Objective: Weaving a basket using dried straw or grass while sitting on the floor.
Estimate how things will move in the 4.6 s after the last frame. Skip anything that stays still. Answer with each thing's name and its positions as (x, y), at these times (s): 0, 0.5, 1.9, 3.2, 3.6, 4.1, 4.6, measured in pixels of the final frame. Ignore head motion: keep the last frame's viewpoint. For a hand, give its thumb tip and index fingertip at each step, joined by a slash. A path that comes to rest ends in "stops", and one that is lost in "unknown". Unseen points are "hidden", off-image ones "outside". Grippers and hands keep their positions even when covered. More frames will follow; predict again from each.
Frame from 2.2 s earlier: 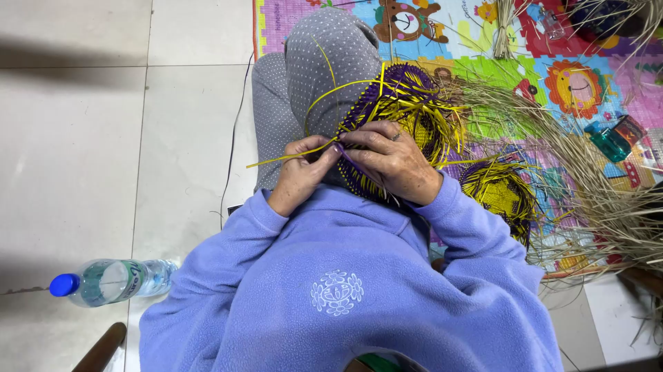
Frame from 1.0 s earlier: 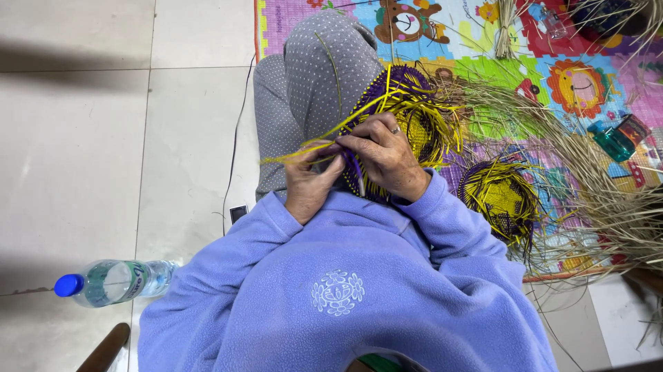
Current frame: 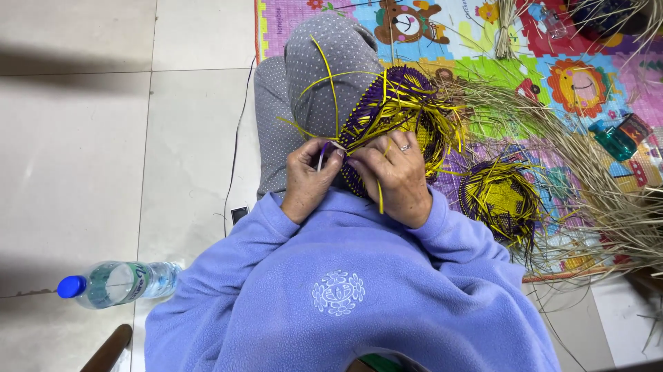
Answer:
right hand: (351, 156)/(355, 154) (328, 172)/(348, 175) (350, 159)/(352, 147) (346, 140)/(339, 141) (345, 142)/(335, 141) (355, 167)/(346, 163) (352, 164)/(343, 157)

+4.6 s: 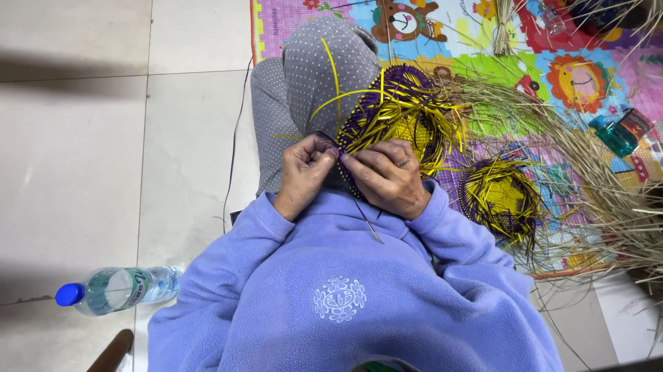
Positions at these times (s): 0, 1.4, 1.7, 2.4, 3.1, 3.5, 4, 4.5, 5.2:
partly woven purple and yellow straw basket: (396, 124) (396, 122) (396, 122) (381, 135) (288, 179) (308, 180) (310, 171) stops
left hand: (333, 151)/(335, 154) (336, 159)/(338, 159) (334, 159)/(334, 157) (328, 143)/(330, 138) (275, 146)/(272, 143) (292, 153)/(298, 152) (296, 143)/(296, 141) (293, 142)/(294, 141) (296, 146)/(297, 142)
right hand: (351, 165)/(342, 159) (359, 162)/(352, 154) (355, 161)/(352, 151) (386, 132)/(381, 131) (348, 194)/(348, 192) (328, 168)/(323, 161) (315, 139)/(315, 135) (307, 143)/(308, 138) (305, 143)/(309, 138)

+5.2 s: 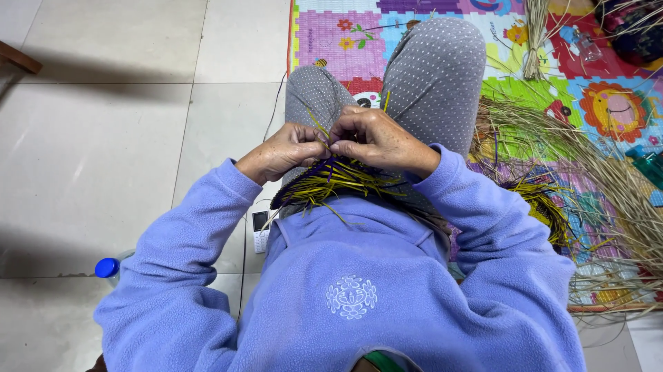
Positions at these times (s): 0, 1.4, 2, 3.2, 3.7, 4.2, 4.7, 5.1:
partly woven purple and yellow straw basket: (337, 179) (372, 42) (427, 137) (433, 146) (436, 146) (425, 152) (434, 146) (442, 147)
left hand: (324, 153)/(325, 150) (322, 9)/outside (368, 153)/(366, 151) (381, 169)/(377, 167) (379, 169)/(377, 168) (376, 166)/(373, 165) (380, 170)/(374, 168) (387, 174)/(380, 171)
right hand: (333, 150)/(337, 145) outside (387, 162)/(389, 153) (399, 168)/(397, 162) (395, 167)/(395, 164) (433, 146)/(436, 140) (400, 176)/(400, 166) (403, 174)/(402, 166)

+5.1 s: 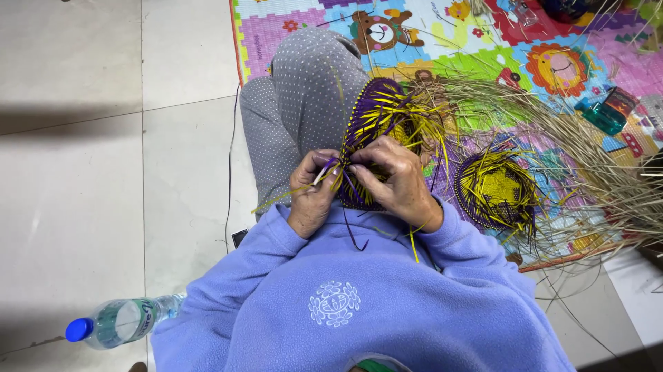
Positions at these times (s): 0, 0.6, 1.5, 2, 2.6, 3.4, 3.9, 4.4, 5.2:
partly woven purple and yellow straw basket: (387, 134) (386, 133) (376, 144) (378, 135) (377, 134) (332, 122) (286, 191) (297, 196) (296, 183)
left hand: (342, 169)/(335, 167) (337, 168)/(334, 169) (323, 160)/(318, 162) (323, 162)/(322, 158) (323, 161)/(325, 156) (262, 133)/(260, 129) (269, 169)/(275, 167) (286, 162)/(288, 163) (262, 180)/(262, 180)
right hand: (355, 166)/(353, 159) (348, 160)/(350, 163) (436, 118)/(439, 111) (340, 171)/(329, 156) (334, 146)/(335, 144) (362, 158)/(364, 153) (336, 217)/(337, 217) (303, 175)/(297, 166) (354, 149)/(351, 146)

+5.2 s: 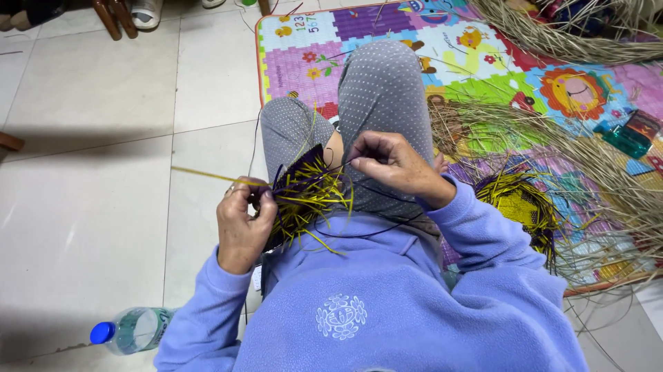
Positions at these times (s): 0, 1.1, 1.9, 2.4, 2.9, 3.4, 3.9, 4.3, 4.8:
partly woven purple and yellow straw basket: (300, 196) (307, 197) (315, 193) (320, 193) (314, 192) (299, 200) (300, 200) (299, 209) (304, 206)
left hand: (270, 193)/(270, 193) (276, 192)/(276, 193) (282, 194)/(283, 193) (291, 194)/(289, 195) (281, 195)/(280, 194) (276, 195)/(279, 193) (281, 193)/(283, 192) (288, 192)/(291, 190) (293, 186)/(296, 185)
right hand: (356, 165)/(353, 162) (360, 198)/(341, 175) (359, 176)/(358, 173) (357, 180)/(358, 179) (355, 186)/(356, 183) (431, 151)/(418, 139) (318, 192)/(317, 187) (312, 210)/(305, 208) (298, 186)/(297, 179)

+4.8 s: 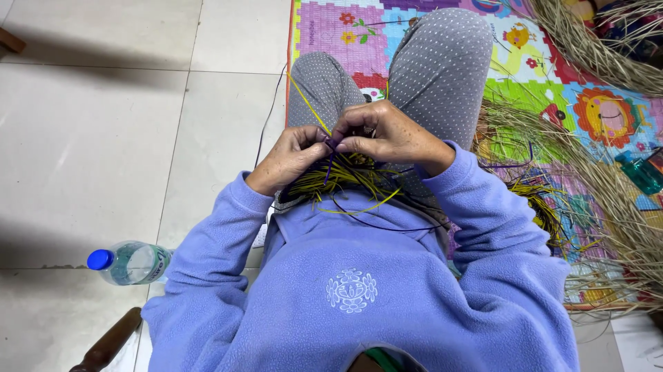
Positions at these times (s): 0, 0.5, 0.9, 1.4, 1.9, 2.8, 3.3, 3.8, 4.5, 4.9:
partly woven purple and yellow straw basket: (337, 174) (336, 174) (336, 175) (337, 175) (338, 174) (381, 65) (418, 113) (436, 128) (428, 137) (422, 140)
left hand: (327, 150)/(330, 150) (328, 150)/(331, 147) (326, 153)/(329, 149) (328, 153)/(330, 150) (330, 153)/(332, 150) (306, 87)/(312, 77) (358, 125)/(359, 126) (367, 141)/(365, 141) (359, 146)/(359, 143) (365, 149)/(367, 148)
right hand: (338, 151)/(339, 144) (336, 147)/(336, 147) (339, 145)/(337, 144) (338, 145)/(337, 144) (339, 147)/(339, 144) (355, 121)/(361, 111) (399, 144)/(392, 137) (395, 157)/(394, 153) (390, 148)/(390, 139) (390, 152)/(389, 142)

